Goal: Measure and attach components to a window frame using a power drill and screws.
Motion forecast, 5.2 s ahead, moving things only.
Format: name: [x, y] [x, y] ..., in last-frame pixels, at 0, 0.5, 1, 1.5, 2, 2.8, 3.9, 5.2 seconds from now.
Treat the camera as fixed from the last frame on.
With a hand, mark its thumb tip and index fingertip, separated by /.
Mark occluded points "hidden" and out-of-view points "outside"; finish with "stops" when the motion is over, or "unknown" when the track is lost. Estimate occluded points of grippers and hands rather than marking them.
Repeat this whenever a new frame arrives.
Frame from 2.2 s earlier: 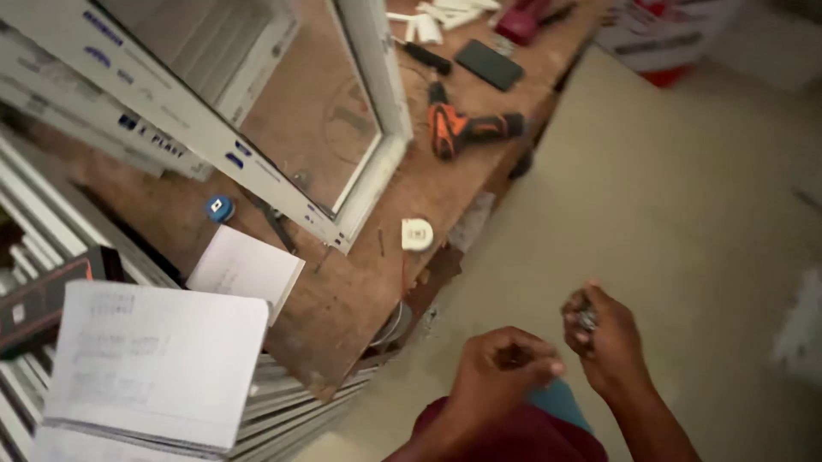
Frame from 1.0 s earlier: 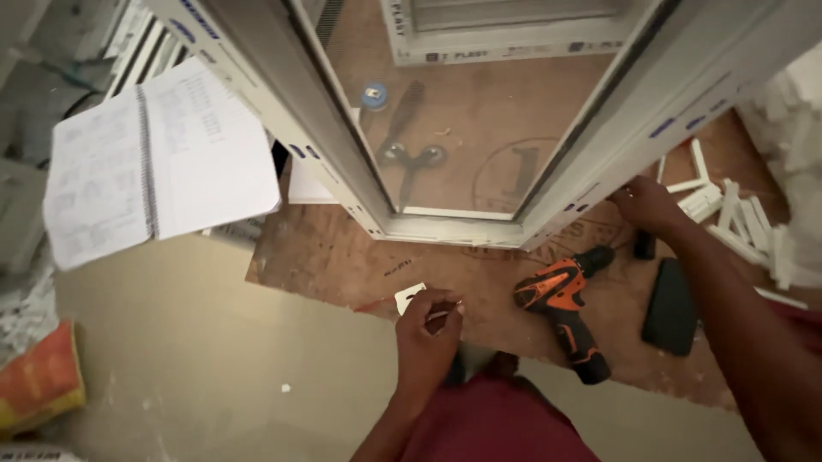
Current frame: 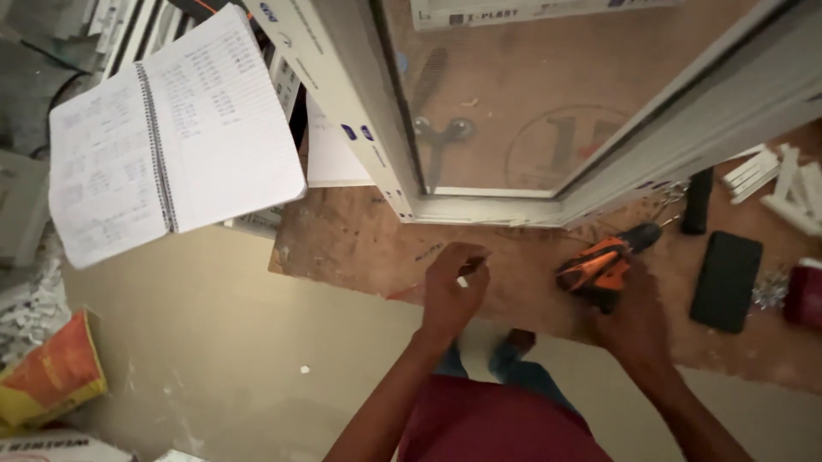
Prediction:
orange and black cordless drill: [605, 269] [563, 309] [554, 302] [582, 288] [612, 275] [623, 282] [622, 290] [597, 273]
single silver screw: [480, 262] [494, 257] [491, 265] [508, 262] [526, 252] [534, 256] [566, 253] [541, 230]
white plastic strip: hidden [489, 217] [489, 217] hidden hidden [509, 218] stops
left hand: [482, 266]/[485, 251] [485, 263]/[488, 250] [488, 269]/[491, 259] [495, 266]/[499, 233] [513, 238]/[517, 212] [488, 239]/[496, 210] [484, 228]/[495, 219] [486, 234]/[497, 210]
right hand: [590, 306]/[631, 253] [565, 349]/[604, 316] [552, 345]/[583, 298] [569, 325]/[597, 291] [600, 321]/[616, 280] [603, 322]/[626, 292] [618, 339]/[644, 288] [596, 327]/[637, 301]

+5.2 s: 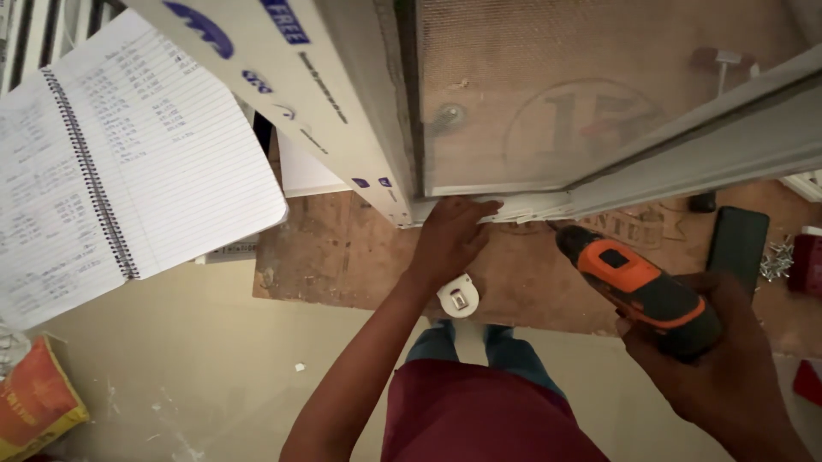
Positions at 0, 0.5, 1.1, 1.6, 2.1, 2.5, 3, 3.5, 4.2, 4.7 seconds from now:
orange and black cordless drill: [635, 285] [624, 285] [634, 291] [613, 280] [618, 270] [633, 264] [633, 264] [633, 264] [633, 264] [618, 279]
single silver screw: [547, 222] [540, 226] [549, 233] [629, 211] [676, 199] stops
right hand: [625, 329]/[664, 296] [619, 324]/[660, 296] [622, 333]/[659, 306] [600, 326]/[632, 288] [600, 304]/[611, 273] [540, 231]/[542, 191] [548, 227]/[537, 198] [575, 266]/[580, 234] [611, 305]/[643, 262] [591, 311]/[630, 248]

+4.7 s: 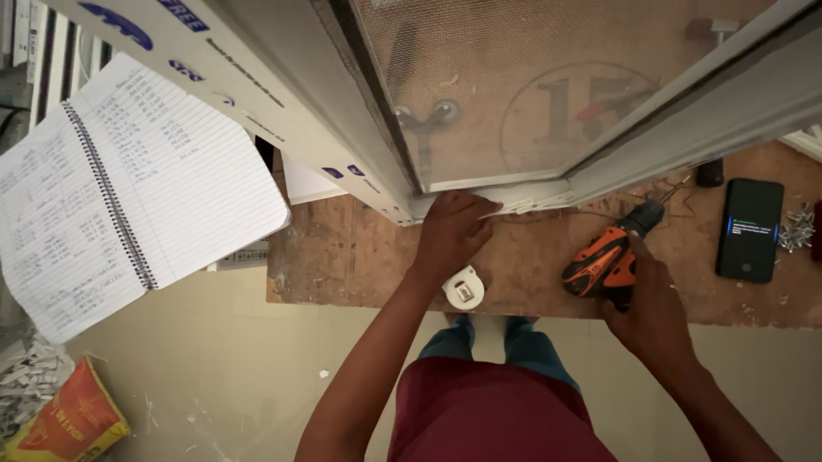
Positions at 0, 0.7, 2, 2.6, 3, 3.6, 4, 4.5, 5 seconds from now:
orange and black cordless drill: [613, 261] [615, 292] [578, 288] [485, 239] [453, 241] [440, 233] [395, 227] [435, 230] [439, 242]
single silver screw: [685, 181] [662, 205] [556, 202] [481, 217] stops
right hand: [603, 300]/[639, 234] [589, 332]/[638, 281] [604, 346]/[641, 289] [584, 285]/[589, 248] [564, 281]/[585, 239] [543, 260]/[572, 227] [525, 246]/[553, 212] [533, 240]/[563, 204] [531, 242]/[566, 210]

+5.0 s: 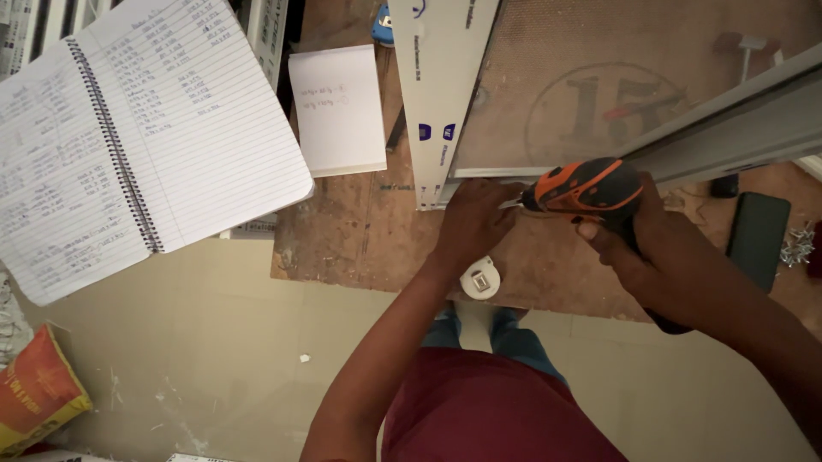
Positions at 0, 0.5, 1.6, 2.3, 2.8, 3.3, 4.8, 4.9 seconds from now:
orange and black cordless drill: [591, 194] [587, 195] [583, 193] [578, 197] [579, 195] [624, 209] [645, 251] [635, 270]
white plastic strip: hidden hidden hidden hidden hidden [527, 200] [552, 184] [557, 186]
left hand: [516, 211]/[521, 187] [513, 212]/[518, 187] [510, 217]/[519, 190] [510, 216]/[519, 191] [512, 215]/[518, 190] [517, 212]/[520, 188] [556, 211]/[546, 199] [560, 215]/[549, 202]
right hand: [579, 227]/[609, 199] [570, 227]/[601, 195] [568, 229]/[601, 191] [562, 230]/[593, 196] [570, 230]/[602, 184] [623, 254]/[661, 223] [635, 247]/[666, 215] [639, 231]/[668, 195]

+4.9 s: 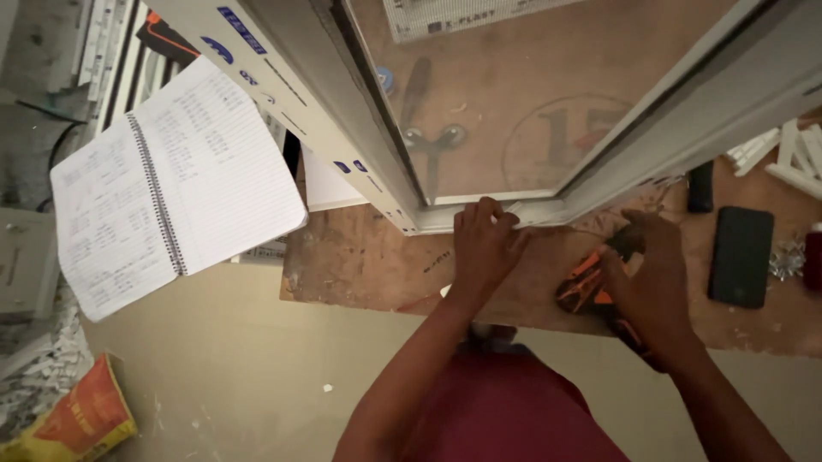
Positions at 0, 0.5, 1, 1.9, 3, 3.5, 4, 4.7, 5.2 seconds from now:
white plastic strip: [511, 208] [521, 209] [487, 228] [487, 228] [487, 228] [500, 214] [504, 219] [491, 223] [486, 225]
white plastic strip: hidden [548, 216] [528, 224] stops
left hand: [527, 236]/[515, 224] [541, 228]/[523, 230] [467, 255]/[447, 228] [464, 262]/[448, 247] [472, 279]/[453, 249] [487, 235]/[495, 207] [479, 234]/[500, 213] [484, 236]/[487, 207] [470, 302]/[468, 273]
right hand: [602, 249]/[627, 214] [578, 239]/[608, 215] [586, 258]/[612, 216] [576, 265]/[591, 231] [593, 243]/[599, 230] [527, 250]/[530, 230] [526, 243]/[536, 210] [521, 235]/[542, 211] [649, 210]/[657, 206]

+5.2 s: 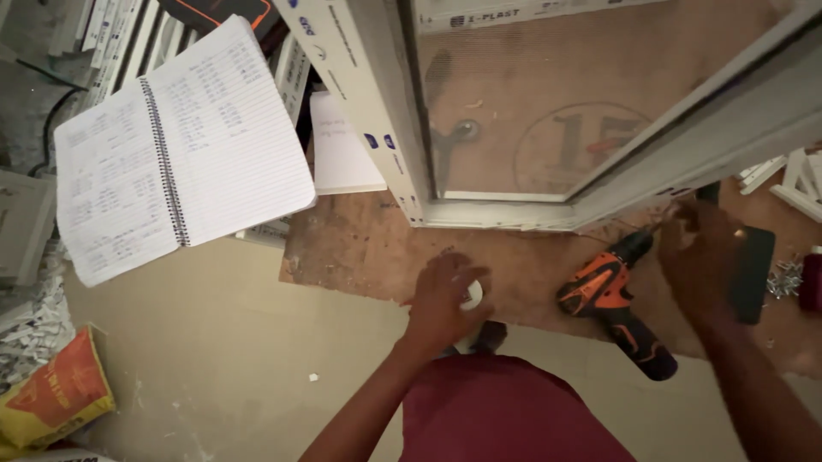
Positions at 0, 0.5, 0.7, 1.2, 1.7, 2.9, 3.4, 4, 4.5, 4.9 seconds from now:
white tape measure: [471, 294] [465, 296] [461, 296] [449, 278] [477, 277] [483, 302] [457, 290] [442, 293] [428, 295] [429, 315]
white plastic strip with holes: hidden hidden hidden hidden hidden hidden [473, 273] [459, 268] [433, 255] [435, 256]
red marker pen: hidden hidden hidden [687, 207] hidden [750, 221] [518, 301] [530, 292] [517, 351] [473, 346]
red pen cap: hidden hidden hidden hidden hidden hidden [503, 286] [512, 270] stops
left hand: [484, 300]/[485, 270] [475, 319]/[485, 292] [470, 302]/[474, 284] [453, 269]/[454, 263] [483, 278]/[485, 258] [496, 300]/[497, 283] [480, 284]/[474, 275] [439, 275]/[452, 262] [455, 299]/[457, 260] [428, 327]/[444, 291]
right hand: [665, 223]/[673, 219] [661, 193]/[669, 187] [662, 192]/[671, 187] [669, 207]/[682, 199] [672, 172]/[681, 165] [694, 249]/[705, 247] [503, 303]/[501, 285] [515, 292]/[538, 265] [519, 323]/[510, 309] [460, 327]/[464, 312]

